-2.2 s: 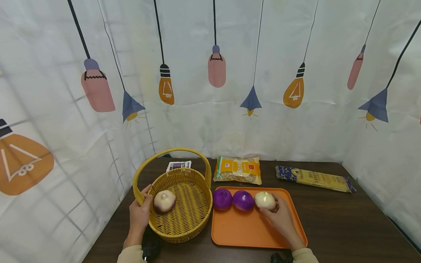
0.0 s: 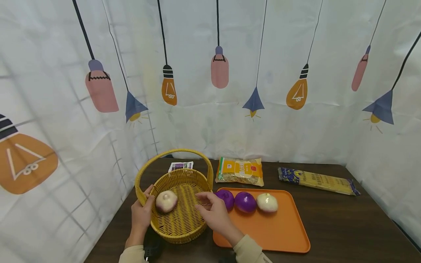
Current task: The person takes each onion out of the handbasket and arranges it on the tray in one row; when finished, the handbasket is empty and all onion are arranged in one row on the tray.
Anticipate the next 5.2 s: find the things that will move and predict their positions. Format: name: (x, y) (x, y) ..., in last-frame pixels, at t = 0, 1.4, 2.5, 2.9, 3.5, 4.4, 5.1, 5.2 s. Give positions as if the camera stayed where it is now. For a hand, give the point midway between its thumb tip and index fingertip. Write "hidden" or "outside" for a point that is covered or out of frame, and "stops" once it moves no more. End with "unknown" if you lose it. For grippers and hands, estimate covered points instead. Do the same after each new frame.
pinkish-white onion: (166, 202) (167, 202) (167, 205) (167, 210) (166, 215) (182, 205) (199, 199) (203, 200)
right hand: (188, 203) (165, 203) (161, 208) (161, 209) (159, 217) (172, 206) (191, 199) (194, 199)

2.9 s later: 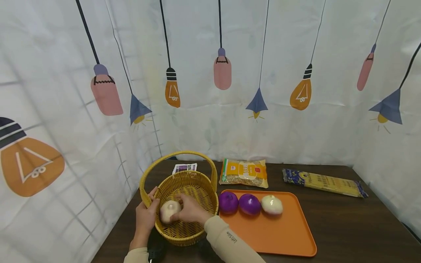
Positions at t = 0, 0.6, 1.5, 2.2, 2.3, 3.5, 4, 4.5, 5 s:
pinkish-white onion: (171, 212) (170, 217) (185, 207) (203, 201) (207, 202) (244, 206) (256, 208) (270, 204) (288, 201)
right hand: (165, 211) (163, 219) (175, 208) (195, 201) (198, 201) (238, 205) (253, 207) (267, 203) (286, 199)

